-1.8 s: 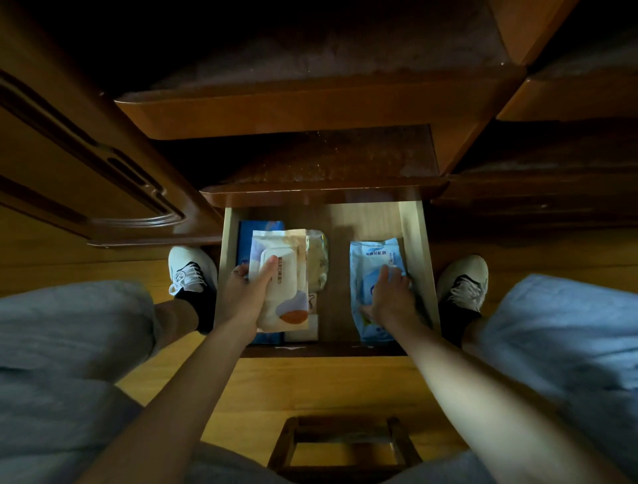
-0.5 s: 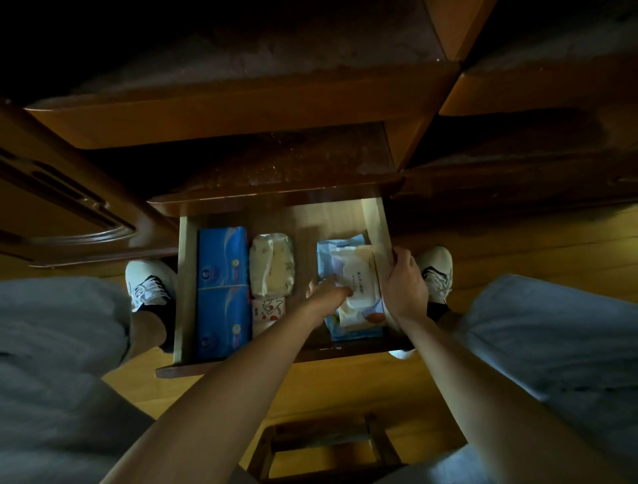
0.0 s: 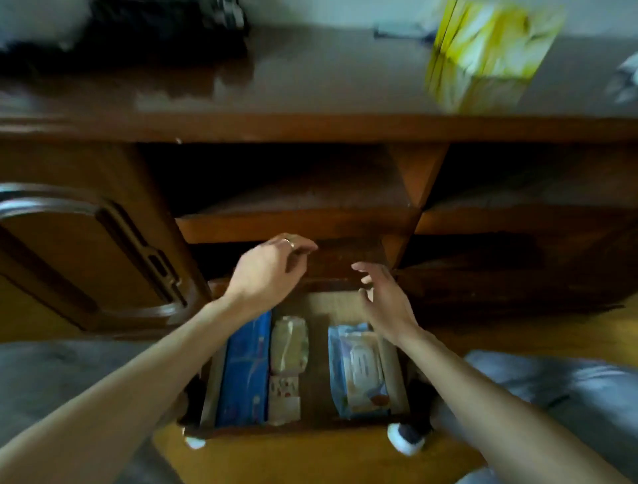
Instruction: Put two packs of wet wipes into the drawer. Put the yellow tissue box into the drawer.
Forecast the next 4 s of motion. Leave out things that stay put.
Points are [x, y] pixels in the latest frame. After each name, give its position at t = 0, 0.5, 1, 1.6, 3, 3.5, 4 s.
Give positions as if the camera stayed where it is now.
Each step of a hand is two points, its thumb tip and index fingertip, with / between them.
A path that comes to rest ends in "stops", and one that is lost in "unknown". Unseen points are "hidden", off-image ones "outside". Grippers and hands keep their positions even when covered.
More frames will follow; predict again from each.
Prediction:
yellow tissue box: [495, 38] [495, 38] [497, 23] [351, 34] [286, 347] [338, 333] [352, 311]
left hand: [303, 253]/[314, 244] [279, 58]/[290, 51] [361, 50]/[353, 39] [392, 41]/[343, 11] [278, 326]/[275, 340] [329, 312]/[326, 331] [311, 347]/[311, 349]
right hand: [360, 289]/[352, 265] [402, 67]/[400, 31] [474, 19]/outside [395, 24]/outside [310, 333]/[295, 347] [355, 337]/[350, 351] [353, 306]/[354, 320]

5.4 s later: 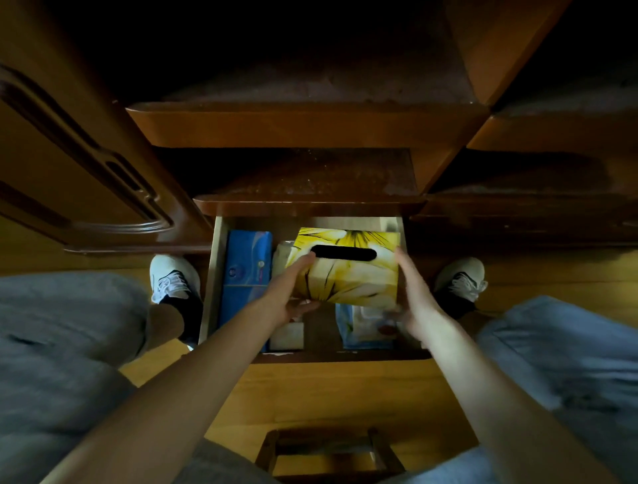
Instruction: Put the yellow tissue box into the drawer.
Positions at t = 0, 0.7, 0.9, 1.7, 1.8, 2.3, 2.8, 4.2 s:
yellow tissue box: [345, 266] [354, 248] [357, 243] [353, 230] [353, 229] [349, 230] [351, 232] [351, 239]
left hand: [319, 258]/[311, 273] [305, 254]/[297, 255] [279, 290]/[266, 277] [291, 303]/[289, 280] [292, 300]/[289, 280] [292, 302]/[291, 281] [294, 302]/[291, 279] outside
right hand: [391, 250]/[377, 259] [354, 240]/[354, 253] [354, 233]/[354, 248] [354, 210]/[352, 234] [356, 209]/[352, 234] [339, 240]/[351, 221] [350, 251]/[351, 219] [449, 75]/[415, 71]

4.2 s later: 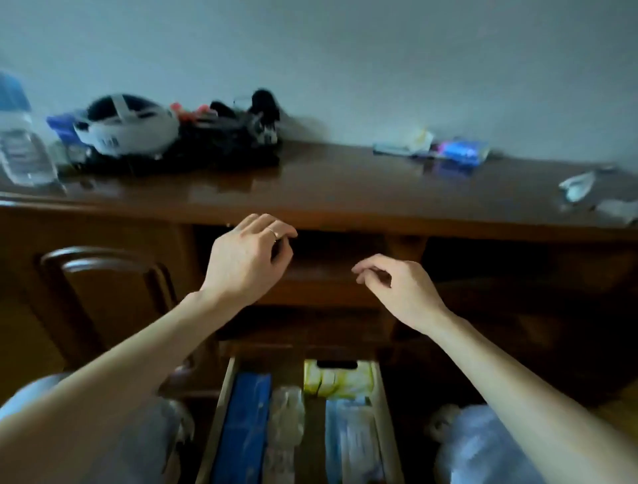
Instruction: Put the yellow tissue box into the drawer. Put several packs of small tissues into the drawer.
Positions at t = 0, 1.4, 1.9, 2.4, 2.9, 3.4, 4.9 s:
slim teal and white wipes pack: [394, 150] [394, 150] [393, 150] [359, 172] [354, 206] [284, 348] [213, 409]
small cream tissue pack: hidden [420, 142] [419, 147] [389, 156] [381, 196] [323, 351] [300, 433]
small white tissue pack with red print: hidden hidden hidden [398, 136] [393, 183] [336, 337] [239, 401]
left hand: [283, 237]/[291, 232] [398, 147]/[395, 130] [393, 148]/[386, 148] [368, 176]/[350, 175] [345, 231]/[336, 186] [295, 364]/[277, 350] [235, 400]/[225, 397]
right hand: [366, 271]/[353, 269] [411, 134]/[434, 122] [409, 151]/[430, 143] [381, 158]/[392, 140] [368, 192]/[393, 174] [316, 342]/[336, 333] [308, 432]/[305, 419]

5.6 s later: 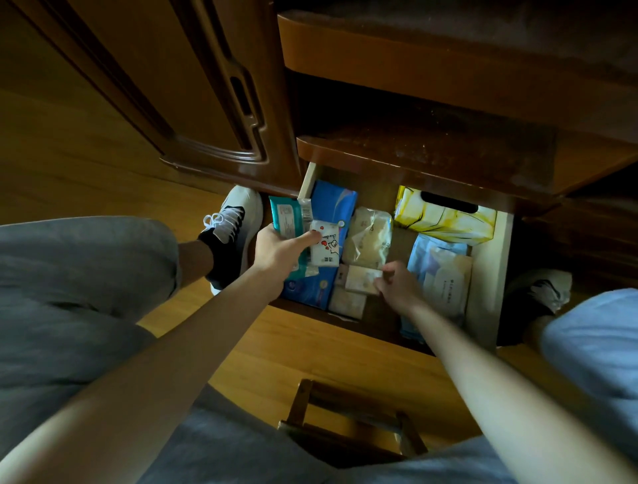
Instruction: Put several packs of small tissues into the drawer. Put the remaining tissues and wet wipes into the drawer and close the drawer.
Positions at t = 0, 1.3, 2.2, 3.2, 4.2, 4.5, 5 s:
slim teal and white wipes pack: [292, 234] [305, 242] [308, 249] [449, 288] hidden hidden hidden
small white tissue pack with red print: [325, 244] [334, 260] [346, 303] stops
left hand: [320, 235]/[310, 226] [331, 251]/[318, 240] [307, 237]/[303, 233] [364, 262]/[369, 257] [603, 166]/[585, 161] unknown
right hand: [377, 277]/[382, 271] [366, 251]/[368, 257] [355, 301]/[362, 293] [463, 289]/[467, 283] outside unknown

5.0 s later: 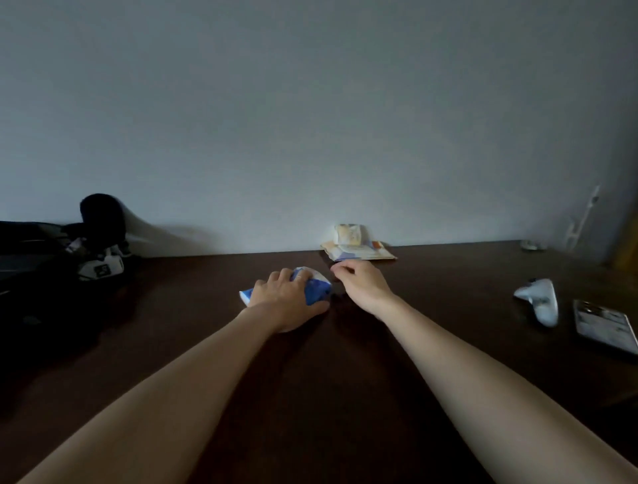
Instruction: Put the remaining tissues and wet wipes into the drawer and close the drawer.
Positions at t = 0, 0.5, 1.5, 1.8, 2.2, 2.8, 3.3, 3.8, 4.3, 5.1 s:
blue and pink soft tissue pack: [291, 289] [279, 265] [255, 325] [175, 445] outside outside outside outside outside outside
beige wet wipes pack: [359, 250] [361, 249] [354, 323] [331, 456] outside outside outside outside outside outside
small pale yellow tissue pack: [349, 234] [346, 231] [318, 317] [274, 471] hidden outside outside outside outside hidden
left hand: [330, 304]/[308, 271] [309, 270]/[294, 251] [292, 337]/[277, 305] [231, 474]/[219, 393] outside outside outside outside outside outside
right hand: [335, 267]/[329, 270] [317, 250]/[342, 225] [309, 342]/[321, 309] outside/[278, 419] unknown

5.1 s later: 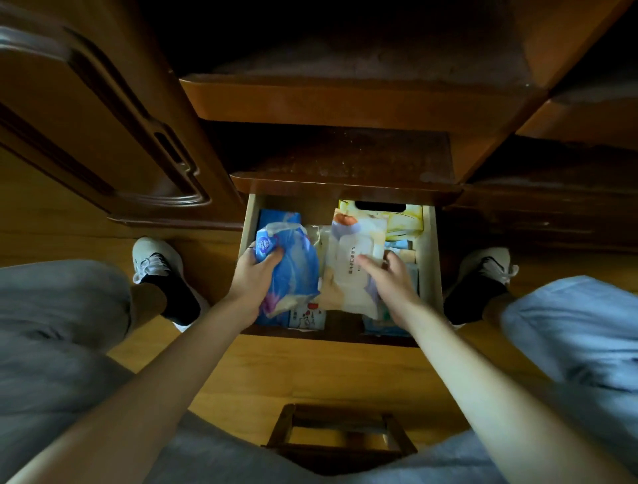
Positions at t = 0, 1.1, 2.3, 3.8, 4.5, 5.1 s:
slim teal and white wipes pack: hidden hidden hidden [401, 283] [434, 256] [398, 268]
blue and pink soft tissue pack: [287, 267] [324, 231] [331, 247] [327, 240] stops
beige wet wipes pack: [352, 261] [394, 277] [394, 275] [334, 263] [369, 275] [395, 285]
left hand: [281, 243]/[275, 243] [309, 221]/[304, 206] [325, 255]/[329, 209] [333, 250]/[327, 250] [359, 268]/[358, 264] [384, 275]/[387, 279]
right hand: [356, 254]/[362, 254] [396, 268]/[400, 260] [396, 267]/[400, 260] [375, 298]/[407, 283] [434, 269]/[442, 267] [410, 276]/[415, 271]

